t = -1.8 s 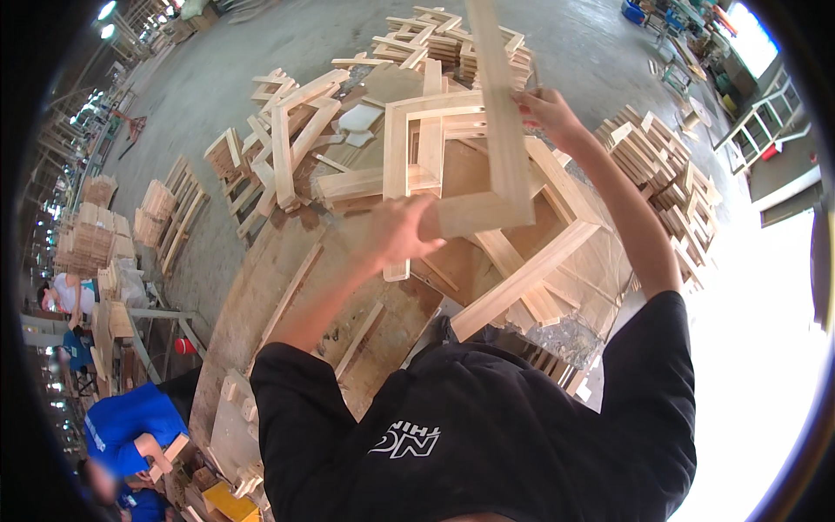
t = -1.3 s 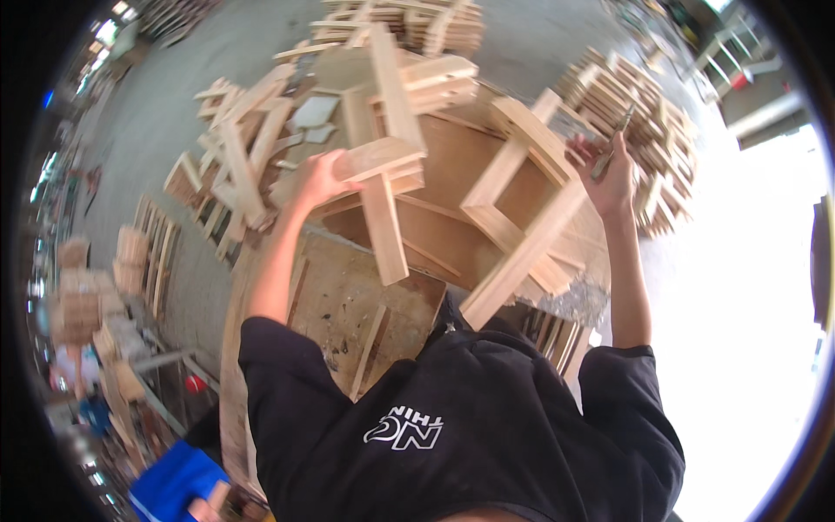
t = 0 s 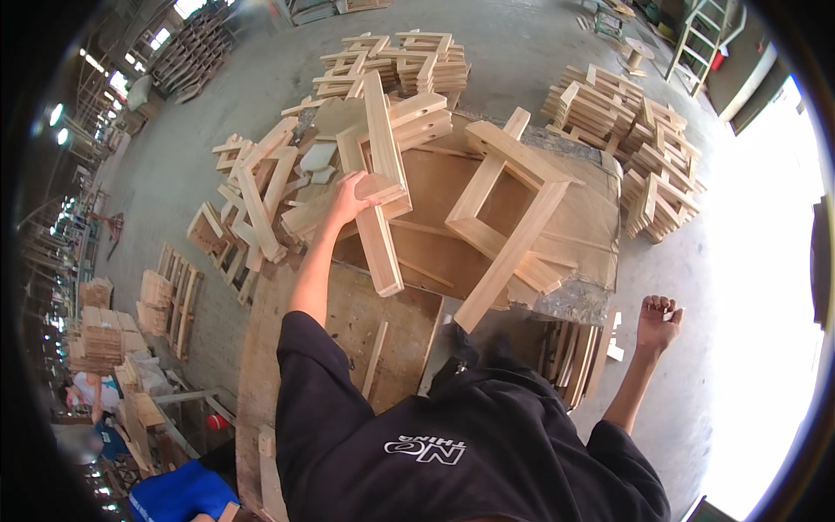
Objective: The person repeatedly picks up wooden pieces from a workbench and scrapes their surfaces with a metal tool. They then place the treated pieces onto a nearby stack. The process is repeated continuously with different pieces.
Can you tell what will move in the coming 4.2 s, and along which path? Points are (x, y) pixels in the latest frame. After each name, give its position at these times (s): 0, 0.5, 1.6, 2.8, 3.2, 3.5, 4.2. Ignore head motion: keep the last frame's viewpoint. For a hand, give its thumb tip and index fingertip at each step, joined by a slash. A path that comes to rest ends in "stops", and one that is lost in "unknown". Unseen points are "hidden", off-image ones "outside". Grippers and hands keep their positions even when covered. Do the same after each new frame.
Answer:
L-shaped wooden piece: (388, 166) (393, 173) (376, 191) hidden hidden hidden hidden
metal scraper blade: hidden hidden hidden (471, 399) (435, 427) (425, 437) (417, 481)
left hand: (382, 201)/(365, 168) (379, 196)/(363, 169) (411, 429)/(390, 431) unknown
right hand: (680, 304)/(670, 305) (662, 316)/(650, 317) (623, 234)/(628, 230) (464, 411)/(468, 400) (433, 435)/(444, 433) (426, 447)/(440, 446) (411, 487)/(424, 484)

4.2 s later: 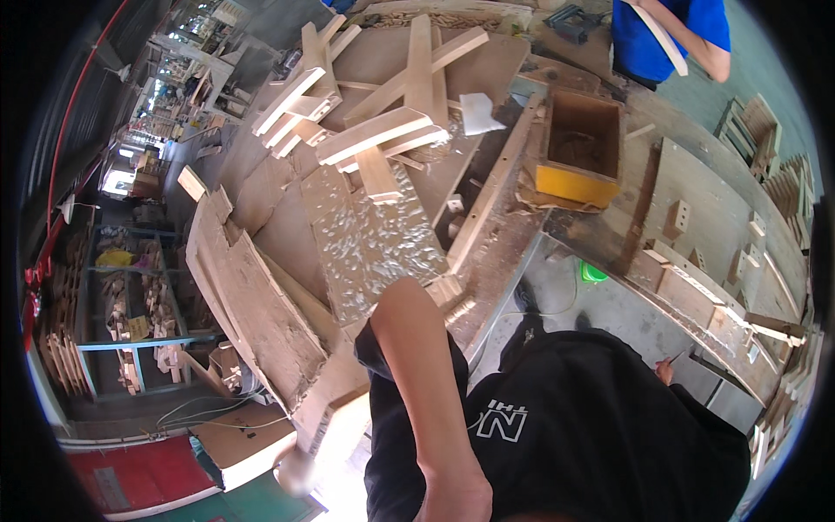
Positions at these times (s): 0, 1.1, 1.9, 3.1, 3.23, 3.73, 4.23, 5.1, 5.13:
L-shaped wooden piece: (416, 107) (416, 107) (418, 119) (339, 117) (328, 131) (286, 155) (252, 198) (280, 393) (288, 389)
metal scraper blade: (675, 359) (640, 365) (595, 215) (383, 201) (384, 204) (377, 201) (375, 203) hidden hidden
left hand: outside (285, 310)/(242, 283) (408, 151)/(389, 131) (363, 209)/(281, 202) (358, 216)/(274, 215) (322, 237)/(241, 241) (302, 257)/(233, 271) (335, 452)/(327, 374) (342, 448)/(336, 372)
right hand: (669, 351)/(657, 358) (635, 353)/(621, 365) (604, 232)/(605, 243) (437, 263)/(443, 260) (437, 266)/(443, 263) (429, 258)/(437, 267) (422, 244)/(428, 263) (462, 232)/(433, 225) (464, 232)/(433, 224)

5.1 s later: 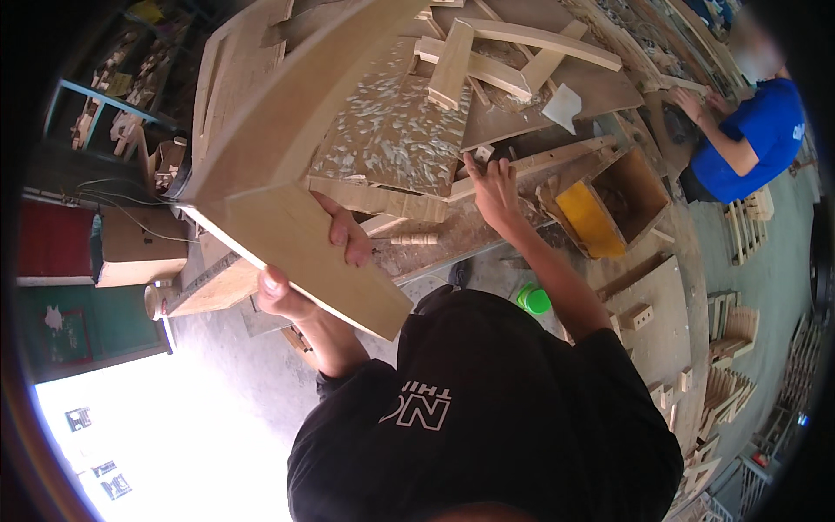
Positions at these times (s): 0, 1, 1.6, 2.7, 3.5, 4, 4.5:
L-shaped wooden piece: (250, 180) (277, 240) (289, 214) (336, 229) (298, 209) (301, 158) (291, 154)
metal scraper blade: hidden (495, 163) (370, 280) (376, 298) hidden hidden hidden
left hand: (261, 289)/(316, 198) (288, 316)/(328, 241) (311, 306)/(346, 219) (331, 345)/(375, 226) (299, 294)/(325, 220) (279, 223)/(332, 169) (263, 227)/(321, 154)
right hand: (483, 179)/(466, 152) (508, 209)/(506, 181) (404, 338)/(395, 340) (422, 360)/(395, 338) (453, 159)/(452, 148) (472, 165)/(467, 150) (492, 184)/(489, 170)

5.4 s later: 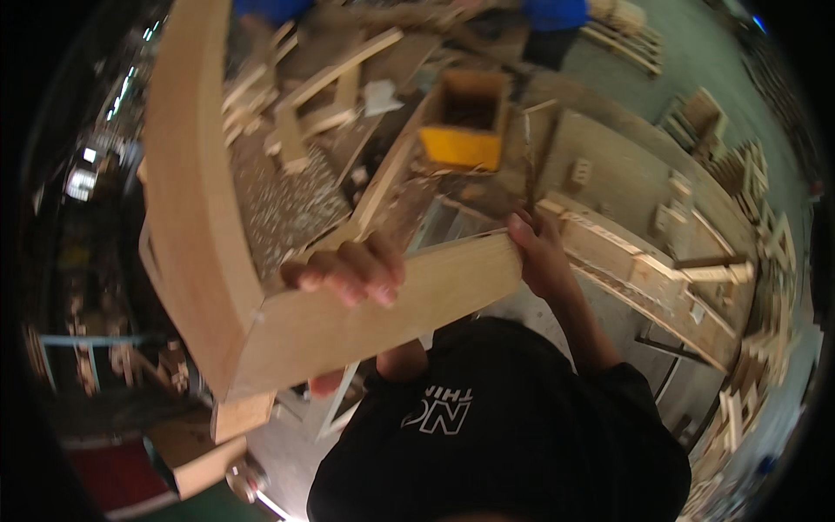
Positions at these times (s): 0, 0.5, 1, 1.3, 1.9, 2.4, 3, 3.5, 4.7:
L-shaped wooden piece: (235, 313) (697, 255) (719, 304) (692, 302) (698, 276) (696, 276) (689, 274) (685, 279) (687, 345)
metal scraper blade: (528, 163) (646, 127) (780, 105) (741, 218) (749, 278) (765, 308) (754, 319) (735, 321) (692, 453)
left hand: (320, 392)/(295, 257) (653, 357)/(671, 317) (608, 265)/(626, 231) (597, 268)/(605, 248) (610, 260)/(625, 254) (573, 240)/(574, 203) (577, 249)/(589, 222) (602, 277)/(621, 238) (620, 313)/(637, 289)

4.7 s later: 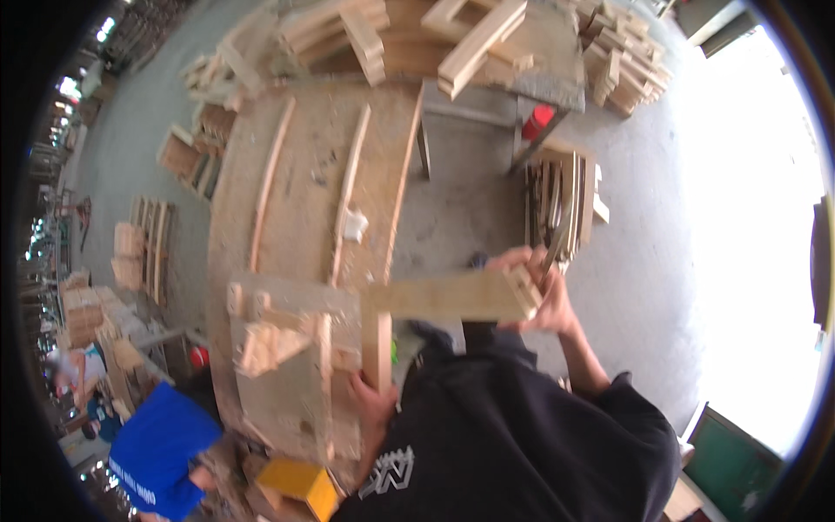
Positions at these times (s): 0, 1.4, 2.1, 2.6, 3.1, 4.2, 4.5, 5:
L-shaped wooden piece: (391, 300) outside outside outside outside outside outside outside
metal scraper blade: (553, 251) hidden hidden hidden hidden outside (511, 5) (419, 217)
left hand: (389, 382)/(359, 364) outside outside unknown
right hand: (503, 325)/(519, 271) outside unknown

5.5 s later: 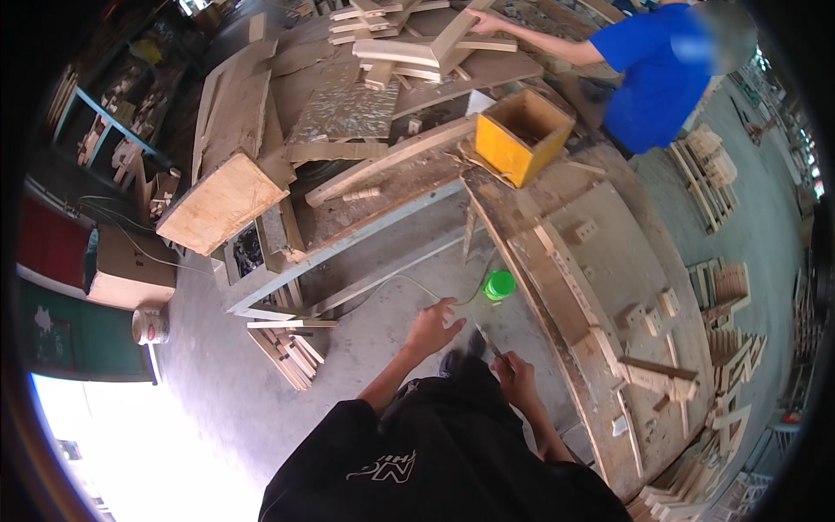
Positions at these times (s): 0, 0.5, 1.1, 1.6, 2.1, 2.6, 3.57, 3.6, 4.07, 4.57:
L-shaped wooden piece: (437, 50) (437, 50) (429, 55) (421, 54) (362, 11) (354, 8) outside outside outside outside
metal scraper blade: (492, 345) (486, 206) (479, 176) (472, 151) (416, 28) (396, 33) (420, 17) (407, 18) (348, 37) (341, 37)
left hand: (463, 323)/(456, 301) (431, 191)/(424, 175) (406, 80)/(414, 51) (399, 80)/(399, 55) (331, 19)/(344, 2) outside outside (286, 3)/outside (278, 58)/(345, 9) (284, 63)/(355, 13)
right hand: (497, 361)/(501, 366) (495, 221)/(496, 227) (503, 224)/(502, 231) (480, 164)/(479, 164) (432, 27)/(435, 29) (426, 35)/(431, 34) (406, 48)/(395, 54) (391, 50)/(381, 57) (332, 62)/(329, 67) (333, 61)/(332, 64)

